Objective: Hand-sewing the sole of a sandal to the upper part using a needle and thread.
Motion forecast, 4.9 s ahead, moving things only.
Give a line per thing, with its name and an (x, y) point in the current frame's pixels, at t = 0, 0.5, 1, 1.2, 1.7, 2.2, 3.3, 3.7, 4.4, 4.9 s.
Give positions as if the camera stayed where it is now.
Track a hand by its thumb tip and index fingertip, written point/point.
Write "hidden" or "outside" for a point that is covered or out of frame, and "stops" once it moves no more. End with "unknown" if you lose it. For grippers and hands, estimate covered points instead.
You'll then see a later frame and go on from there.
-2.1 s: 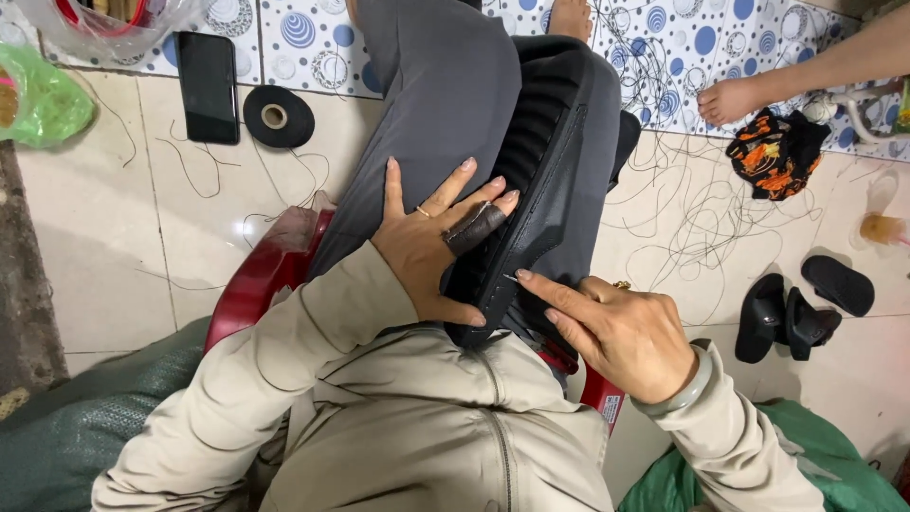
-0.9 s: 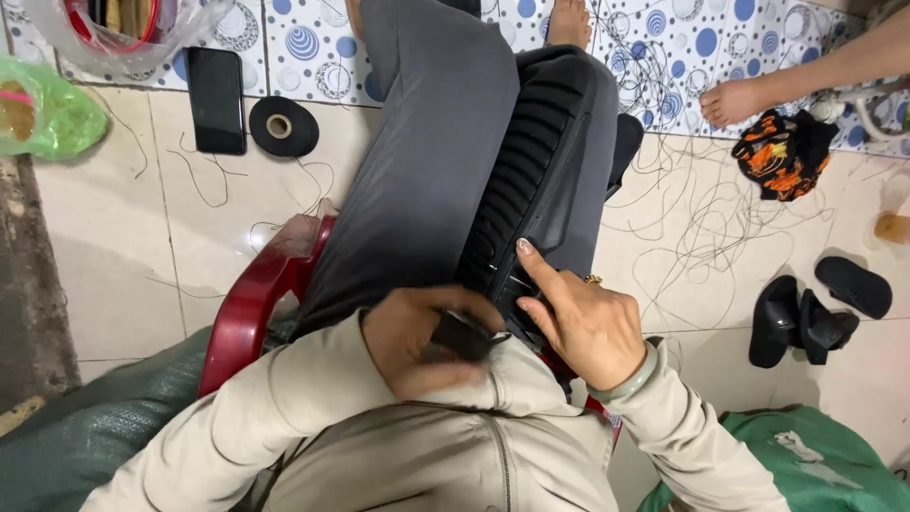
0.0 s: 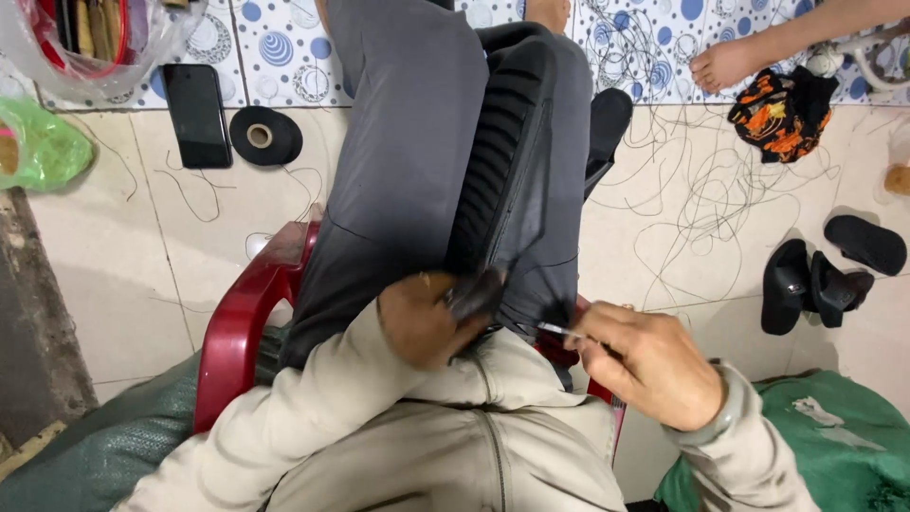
sewing awl: (580, 337) (518, 293) (780, 269) (615, 322) (576, 297) (630, 269) (523, 269) (523, 276) (555, 277) (557, 286)
black sewing thread: (523, 306) (467, 281) (603, 279) (540, 292) (528, 271) (547, 278) (279, 214) (325, 230) (509, 269) (365, 229)
left hand: (490, 318)/(492, 275) (497, 329)/(481, 235) (419, 330)/(384, 322) (454, 266)/(491, 240) (475, 99)/(462, 92) (307, 27)/(290, 19) (482, 310)/(498, 179) (445, 272)/(424, 253) (505, 297)/(485, 239) (478, 327)/(471, 265)
right hand: (584, 330)/(580, 345) (504, 299)/(511, 293) (756, 286)/(758, 260) (597, 326)/(591, 305) (542, 303)/(545, 296) (605, 280)/(605, 251) (518, 283)/(514, 259) (511, 292)/(523, 239) (575, 294)/(544, 238) (535, 285)/(529, 278)

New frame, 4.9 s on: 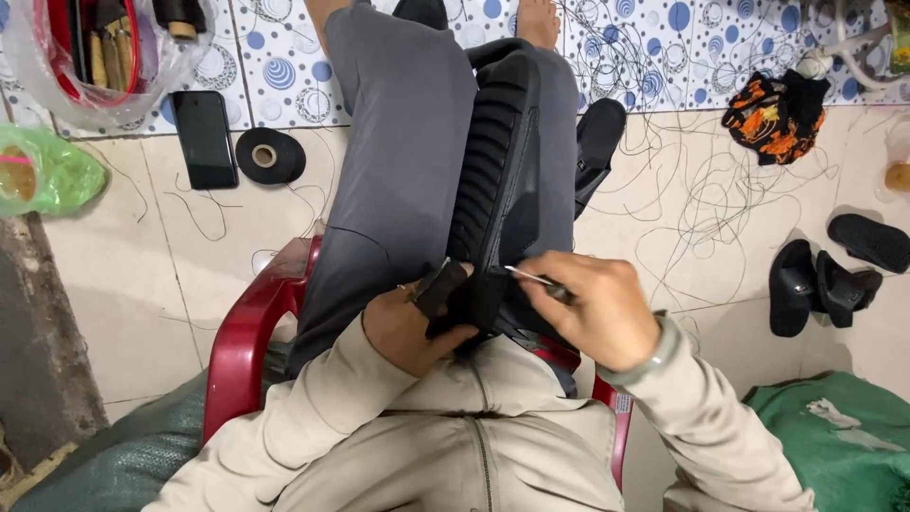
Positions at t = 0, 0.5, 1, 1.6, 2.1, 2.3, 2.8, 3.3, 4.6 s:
sewing awl: (549, 286) (855, 282) (564, 283) (530, 253) (519, 260) (518, 258) (522, 259) (513, 258) (522, 268)
black sewing thread: (363, 236) (638, 278) (510, 264) (396, 222) (313, 202) (313, 202) (313, 202) (318, 203) (349, 237)
left hand: (475, 329)/(466, 269) (413, 302)/(366, 284) outside (331, 166)/(309, 105) (479, 313)/(481, 188) (479, 313)/(487, 190) (481, 311)/(489, 182) (444, 252)/(436, 230) (478, 275)/(479, 222)
right hand: (528, 285)/(522, 278) (804, 292)/(821, 285) (532, 279)/(553, 289) (553, 282)/(532, 244) (542, 286)/(519, 249) (541, 288)/(514, 244) (517, 273)/(523, 250) (519, 276)/(491, 242) (514, 280)/(506, 229)

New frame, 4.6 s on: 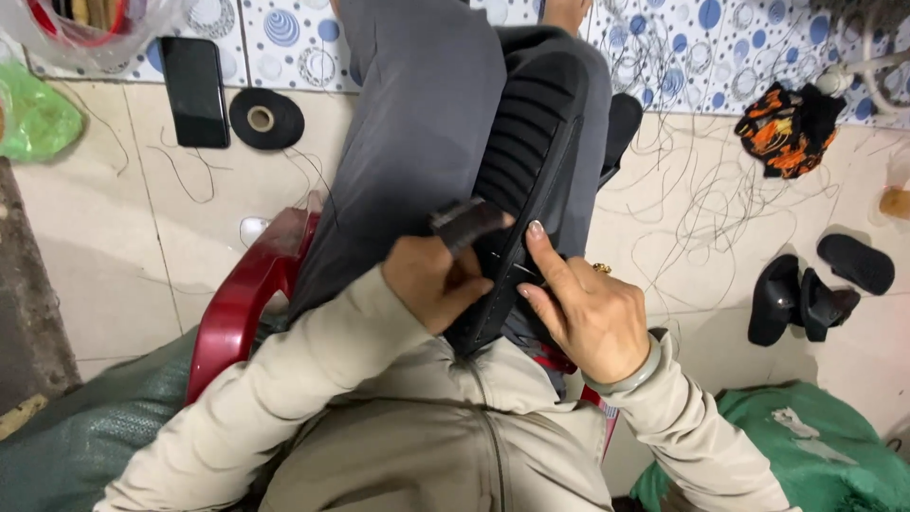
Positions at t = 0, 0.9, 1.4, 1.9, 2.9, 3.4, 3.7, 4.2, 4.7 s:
sewing awl: (537, 277) (568, 314) (574, 303) (579, 294) (541, 266) (538, 270) (541, 267) (530, 275) (588, 291)
black sewing thread: (355, 228) (369, 247) (678, 331) (521, 269) (327, 177) (327, 177) (327, 177) (322, 220) (538, 273)
left hand: (490, 280)/(498, 225) (520, 346)/(494, 241) (454, 351)/(422, 280) outside (499, 321)/(517, 178) (493, 324)/(523, 179) (501, 327)/(527, 183) (483, 319)/(483, 311) (519, 291)/(512, 224)
right hand: (527, 288)/(526, 235) (540, 310)/(540, 304) unknown

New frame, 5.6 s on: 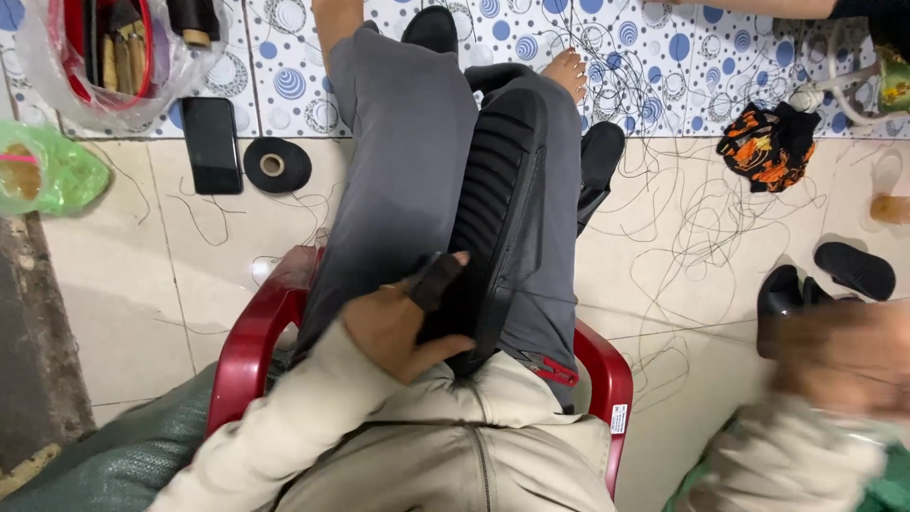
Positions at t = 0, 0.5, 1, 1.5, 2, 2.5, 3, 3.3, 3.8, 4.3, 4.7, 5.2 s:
sewing awl: (580, 302) (585, 302) (619, 283) (529, 271) (526, 272) (537, 278) (524, 266) (541, 279) (540, 282) (597, 339) (542, 289) (892, 314)
black sewing thread: (640, 316) (535, 268) (561, 278) (310, 207) (310, 207) (310, 207) (310, 207) (353, 229) (362, 254) (405, 243) (388, 252) (675, 291)
left hand: (467, 339)/(435, 283) (490, 90)/(488, 84) (369, 51)/(356, 65) (495, 323)/(498, 191) (489, 324)/(505, 191) (490, 325)/(502, 193) (484, 304)/(493, 184) (458, 313)/(436, 307) (471, 280)/(474, 224) (512, 309)/(508, 269) (510, 333)/(476, 286) (444, 331)/(381, 331)
right hand: (825, 317)/(830, 315) (552, 296)/(558, 286) (599, 285)/(598, 256) (555, 296)/(532, 262) (533, 288)/(530, 261) (521, 291)/(539, 245) (512, 279)/(510, 230) (531, 295)/(539, 235) (524, 288)/(527, 235) (598, 342)/(592, 353) (530, 297)/(531, 287) (862, 297)/(887, 287)

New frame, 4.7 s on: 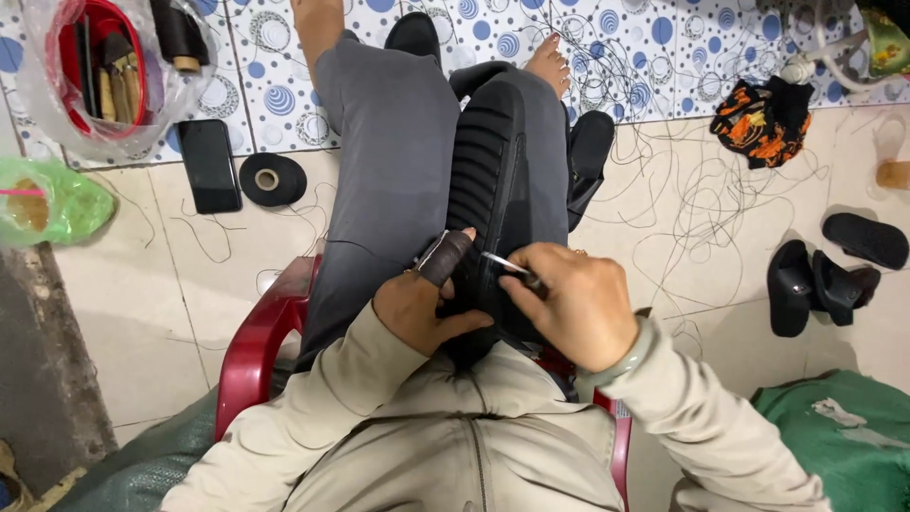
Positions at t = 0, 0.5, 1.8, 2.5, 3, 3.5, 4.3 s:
sewing awl: (523, 273) (879, 271) (510, 246) (514, 240) (511, 245) (513, 244) (587, 295)
black sewing thread: (367, 247) (649, 263) (320, 206) (320, 206) (337, 242) (355, 231) (380, 216)
left hand: (496, 319)/(460, 277) (431, 322)/(370, 326) (484, 292)/(474, 167) (493, 285)/(481, 158) (473, 314)/(487, 288) (462, 251)/(480, 234) (493, 272)/(489, 222)
right hand: (513, 283)/(512, 272) (848, 257)/(872, 245) (535, 272)/(515, 234) (501, 261)/(509, 229) (514, 257)/(511, 202) (513, 258)/(517, 200) (612, 310)/(604, 313)

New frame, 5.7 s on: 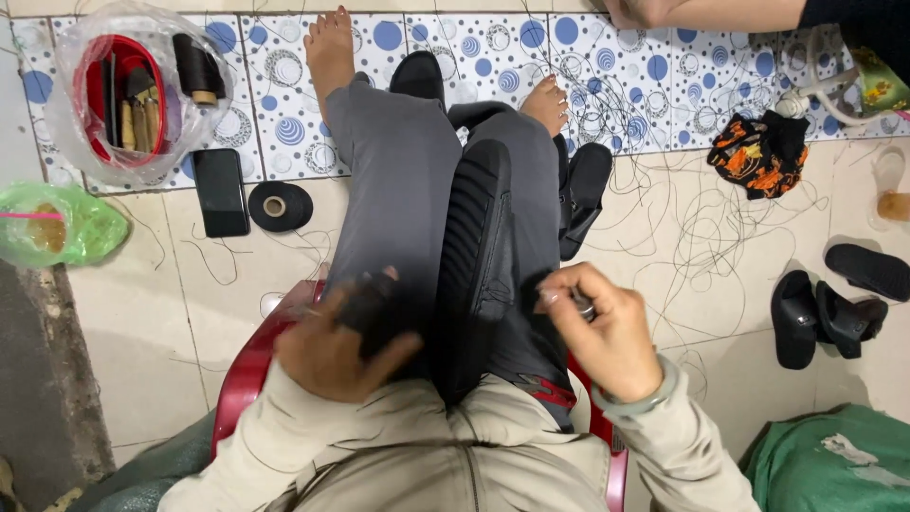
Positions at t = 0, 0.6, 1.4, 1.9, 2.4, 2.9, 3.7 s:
sewing awl: (580, 304) (586, 339) (564, 308) (553, 293) (527, 295) (553, 295) (513, 289)
black sewing thread: (512, 296) (380, 283) hidden hidden (304, 245) stops
left hand: (418, 338)/(386, 276) (475, 315)/(529, 284) (425, 314)/(463, 290) (362, 16)/(391, 43) (485, 328)/(470, 203) (486, 326)/(480, 205) (478, 327)/(479, 208)
right hand: (551, 292)/(546, 294) (550, 341)/(562, 351) (627, 322)/(601, 263) (516, 287)/(538, 304) (541, 315)/(523, 284) (538, 321)/(557, 282) (540, 315)/(512, 277)

